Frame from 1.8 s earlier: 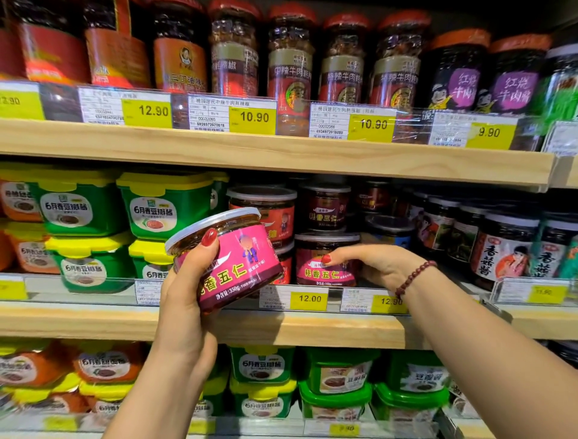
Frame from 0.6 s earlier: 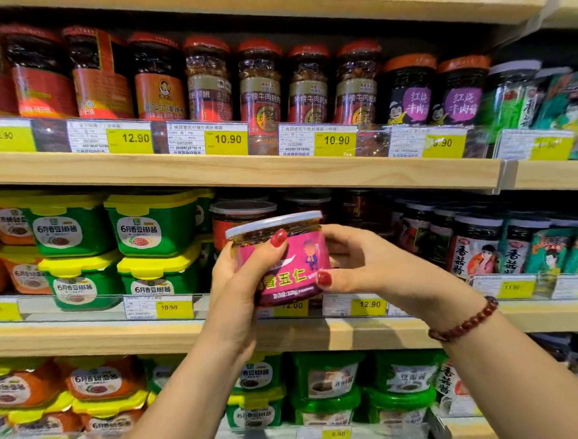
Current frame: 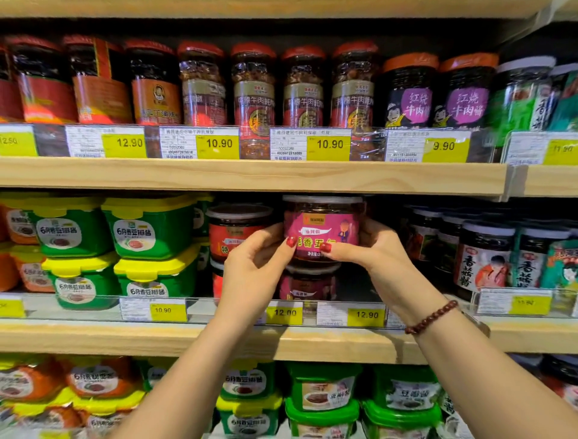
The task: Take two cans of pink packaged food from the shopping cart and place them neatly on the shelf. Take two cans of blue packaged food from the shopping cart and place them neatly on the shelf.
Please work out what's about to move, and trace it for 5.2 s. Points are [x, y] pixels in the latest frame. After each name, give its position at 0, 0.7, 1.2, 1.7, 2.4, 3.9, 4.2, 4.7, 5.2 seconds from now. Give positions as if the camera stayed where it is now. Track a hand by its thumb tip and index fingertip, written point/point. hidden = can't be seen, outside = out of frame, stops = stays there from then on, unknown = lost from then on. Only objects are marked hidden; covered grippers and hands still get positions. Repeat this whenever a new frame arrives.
pink-label sauce can: [322, 228] [311, 235] [312, 232] [312, 231] [319, 238] hidden hidden hidden hidden
left hand: [290, 239]/[289, 227] [301, 268]/[280, 229] [298, 261]/[285, 240] [298, 260]/[284, 240] [477, 401]/[476, 365] outside outside outside outside
right hand: [320, 259]/[332, 222] [318, 261]/[320, 242] [312, 267]/[319, 243] [312, 265]/[320, 244] outside/[556, 416] outside outside outside outside

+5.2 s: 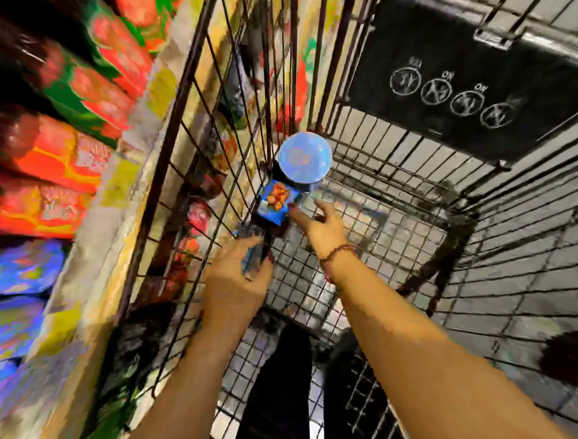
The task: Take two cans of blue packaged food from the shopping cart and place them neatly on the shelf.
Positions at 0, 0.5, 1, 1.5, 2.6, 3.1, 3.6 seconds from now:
blue-label sauce can: [275, 205] [275, 206] [292, 218] [319, 231] [276, 249] [264, 255] [262, 275]
blue-label sauce can: [303, 161] [303, 161] [303, 161] [303, 161] [305, 160] [324, 167] [392, 202]
left hand: [268, 259]/[261, 244] [261, 254]/[260, 233] [264, 250]/[267, 233] [297, 194]/[323, 223] [256, 240]/[274, 242] [251, 240]/[271, 250] [235, 292]/[282, 263]
right hand: [293, 216]/[309, 208] [280, 182]/[301, 189] [303, 199]/[297, 208] [338, 223]/[317, 215] [284, 181]/[311, 145] [319, 172]/[338, 154] [419, 212]/[385, 167]

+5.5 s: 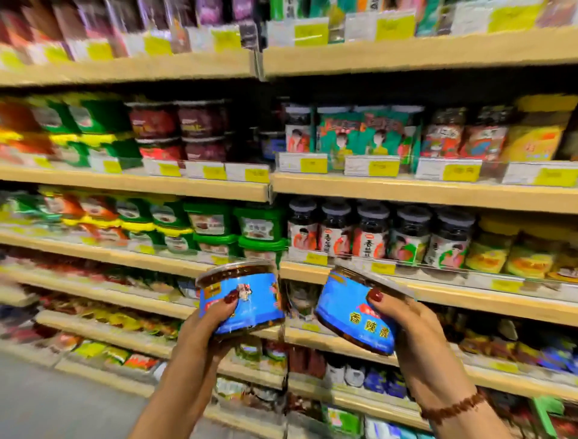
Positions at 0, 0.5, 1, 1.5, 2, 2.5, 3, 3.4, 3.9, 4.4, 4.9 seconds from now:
blue-label sauce can: hidden hidden [112, 153] [114, 112] [103, 113] [137, 120] [195, 109] [217, 104] [235, 116] stops
blue-label sauce can: [363, 308] [259, 207] [184, 134] [212, 123] [225, 144] [214, 143] stops

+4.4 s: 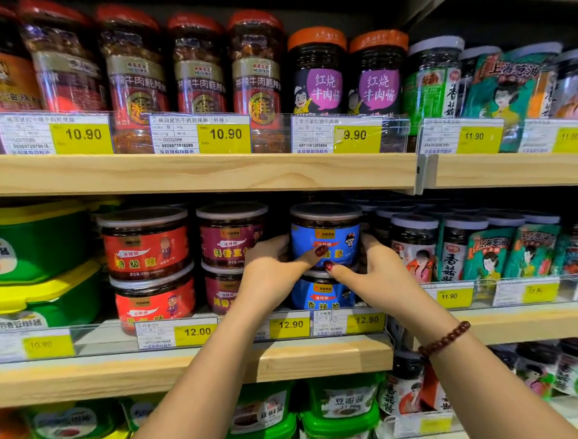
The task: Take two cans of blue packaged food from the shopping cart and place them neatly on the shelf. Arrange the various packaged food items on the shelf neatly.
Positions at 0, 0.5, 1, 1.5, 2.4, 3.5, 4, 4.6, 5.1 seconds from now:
left hand: [320, 251]/[313, 239] [312, 250]/[304, 236] [218, 349]/[199, 321] outside unknown
right hand: [328, 263]/[337, 242] [334, 270]/[343, 236] [281, 365]/[277, 319] outside unknown

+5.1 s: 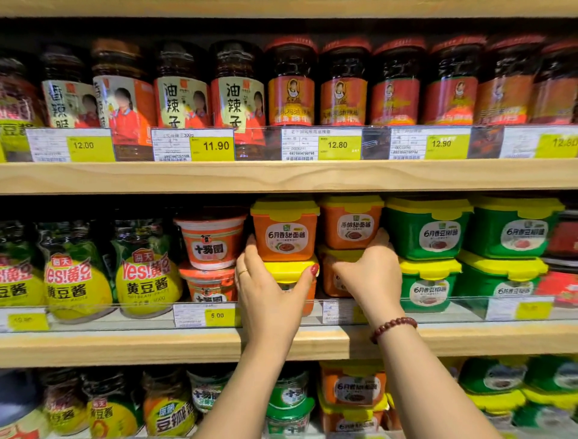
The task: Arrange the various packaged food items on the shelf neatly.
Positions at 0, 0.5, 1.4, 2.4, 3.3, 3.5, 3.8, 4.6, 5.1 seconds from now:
orange tub with yellow lid: [351, 222] [353, 222] [358, 225] [362, 227] [359, 228] [359, 228] [358, 228] [354, 228] [352, 227]
orange tub with yellow lid: [341, 272] [341, 272] [349, 275] [354, 279] [364, 278] [364, 278] [355, 281] stops
orange tub with yellow lid: [291, 285] [290, 285] [290, 286] [287, 285] [279, 286] stops
green tub with yellow lid: [426, 284] [426, 284] [426, 284] [426, 284] [426, 284] [426, 284] [432, 280] [429, 279] [440, 280]
left hand: [309, 264]/[247, 238] [306, 264]/[246, 237] [305, 264]/[245, 237] [299, 269]/[249, 238] [400, 273]/[333, 230] [406, 264]/[329, 240] [394, 256]/[327, 243] [393, 257]/[330, 244] [387, 259]/[327, 243]
right hand: [330, 258]/[355, 269] [329, 259]/[362, 258] [328, 275]/[368, 274] [337, 273]/[377, 255] [441, 275]/[491, 250] [428, 275]/[475, 245] [426, 275]/[471, 251] [413, 271]/[458, 255] [444, 275]/[478, 253]

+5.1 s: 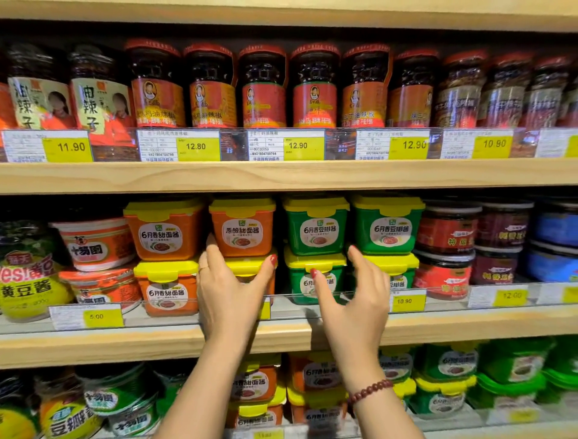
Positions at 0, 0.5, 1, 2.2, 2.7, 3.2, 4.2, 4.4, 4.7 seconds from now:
red-label sauce can: [443, 273] [443, 273] [443, 273] [443, 273] [456, 268] [452, 270] [445, 271] stops
green tub with yellow lid: [392, 273] [379, 273] [377, 270] [370, 272] stops
left hand: [268, 257]/[213, 242] [342, 256]/[286, 233] [339, 259]/[287, 239] [464, 281]/[427, 238] [483, 253]/[435, 245] [471, 251]/[418, 234] [465, 250]/[417, 232] [463, 251]/[417, 241] [463, 253]/[424, 250]
right hand: [318, 272]/[351, 250] [358, 267]/[415, 244] [358, 263]/[403, 253] [489, 280]/[530, 258] [494, 254]/[529, 228] [487, 254]/[492, 234] [503, 261]/[500, 233] [502, 260]/[504, 232] [504, 259]/[508, 234]

